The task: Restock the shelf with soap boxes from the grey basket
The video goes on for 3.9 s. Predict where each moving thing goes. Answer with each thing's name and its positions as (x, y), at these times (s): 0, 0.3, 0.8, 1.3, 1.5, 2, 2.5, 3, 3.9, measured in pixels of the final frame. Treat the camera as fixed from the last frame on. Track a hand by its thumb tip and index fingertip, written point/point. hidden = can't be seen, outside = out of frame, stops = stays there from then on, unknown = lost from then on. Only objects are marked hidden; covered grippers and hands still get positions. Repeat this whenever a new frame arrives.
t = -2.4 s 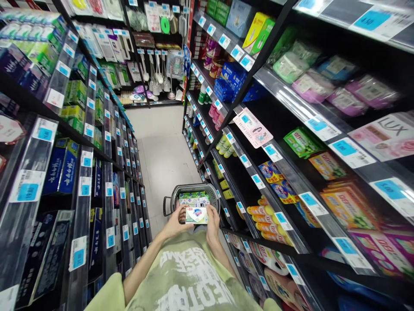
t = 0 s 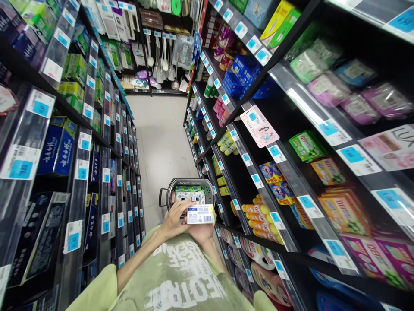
white and green soap box: (200, 214) (198, 214) (197, 214) (197, 214) (198, 214) (198, 215) (192, 212) (183, 209) (184, 209)
left hand: (190, 219)/(193, 203) (189, 219)/(191, 203) (188, 219)/(189, 204) (190, 220)/(190, 205) (189, 220)/(191, 205) (189, 219)/(191, 204) (186, 218)/(189, 201) (187, 219)/(184, 200) (186, 220)/(184, 201)
right hand: (212, 207)/(193, 205) (210, 207)/(190, 205) (208, 206)/(190, 206) (209, 208)/(192, 206) (209, 208)/(193, 206) (209, 208)/(193, 206) (204, 210)/(191, 205) (195, 206)/(190, 203) (193, 209)/(190, 206)

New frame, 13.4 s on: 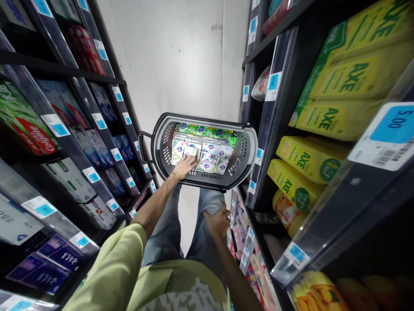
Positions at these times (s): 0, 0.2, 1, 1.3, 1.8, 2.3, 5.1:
left hand: (190, 166)/(195, 165) (194, 172)/(199, 170) (223, 168)/(230, 169) (218, 168)/(218, 157) (190, 165)/(180, 159) (193, 167)/(185, 157) unknown

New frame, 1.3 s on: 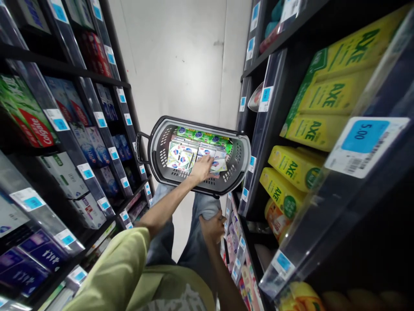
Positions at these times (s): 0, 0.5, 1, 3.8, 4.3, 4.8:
left hand: (212, 172)/(213, 161) (185, 167)/(176, 161) (187, 170)/(181, 160) unknown

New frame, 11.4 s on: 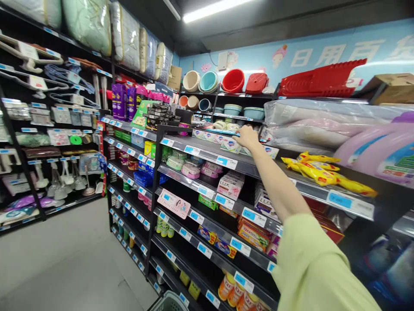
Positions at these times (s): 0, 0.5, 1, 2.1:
right hand: (233, 137)/(235, 134) outside outside outside

